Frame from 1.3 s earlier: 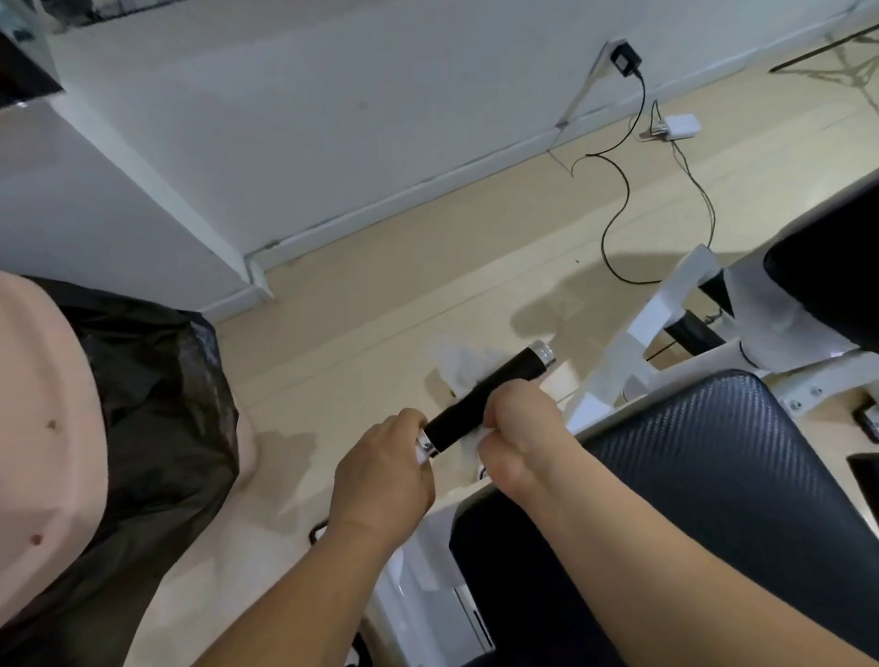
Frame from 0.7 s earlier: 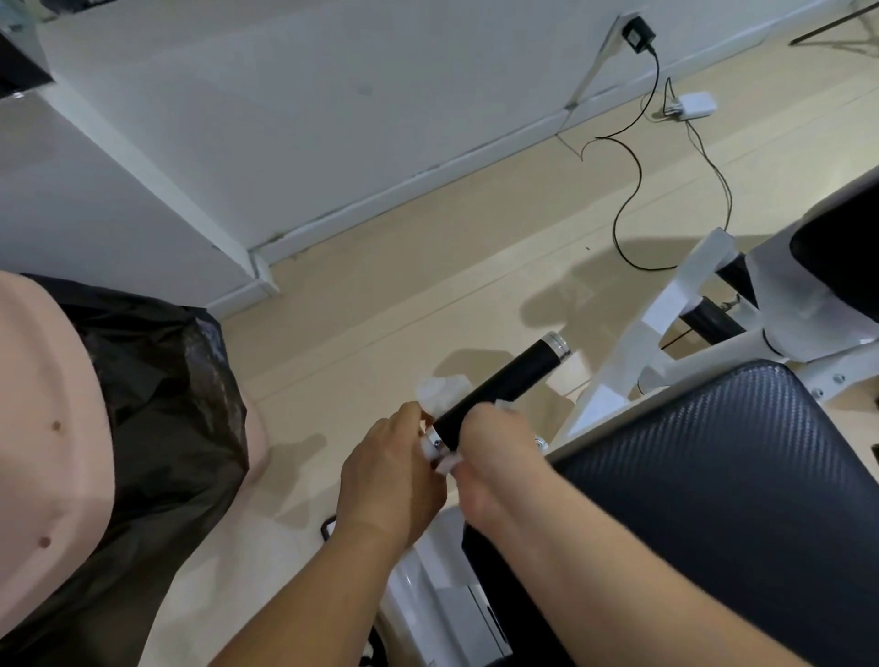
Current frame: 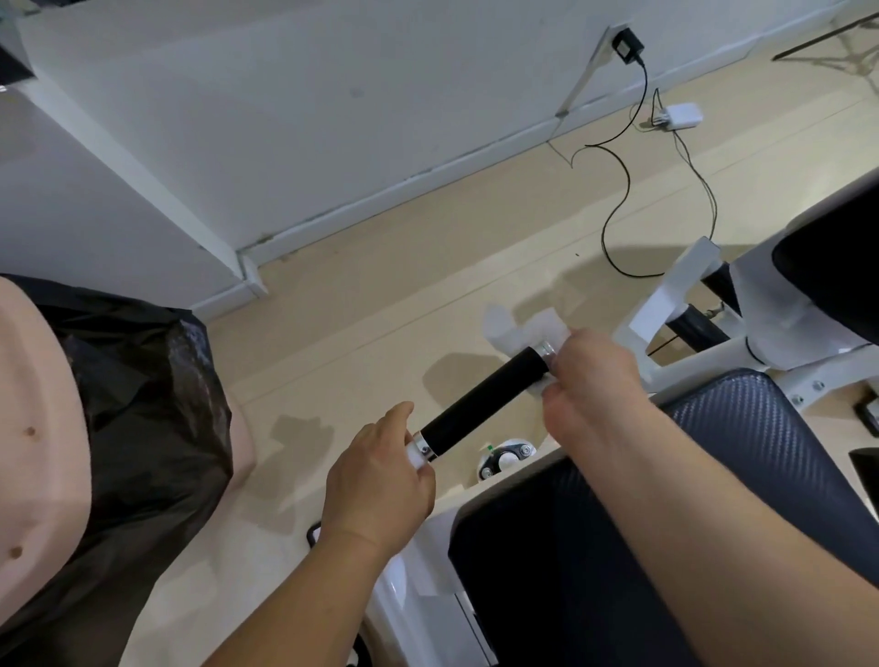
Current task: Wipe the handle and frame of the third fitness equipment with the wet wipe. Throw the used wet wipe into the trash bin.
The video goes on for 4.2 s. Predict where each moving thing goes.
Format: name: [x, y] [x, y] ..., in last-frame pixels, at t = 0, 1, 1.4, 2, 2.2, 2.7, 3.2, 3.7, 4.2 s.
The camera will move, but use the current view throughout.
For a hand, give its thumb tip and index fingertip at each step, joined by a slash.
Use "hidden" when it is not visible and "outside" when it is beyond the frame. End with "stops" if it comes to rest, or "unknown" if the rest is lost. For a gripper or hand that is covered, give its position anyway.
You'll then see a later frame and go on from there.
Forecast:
white wet wipe: [533, 336] [466, 372] [526, 341] [511, 563] hidden hidden hidden hidden outside
left hand: [422, 453]/[409, 396] [428, 451]/[410, 401] [424, 457]/[405, 397] [443, 611]/[418, 502] unknown
right hand: [547, 342]/[550, 341] [456, 450]/[446, 413] [498, 430]/[488, 383] outside/[579, 539] unknown

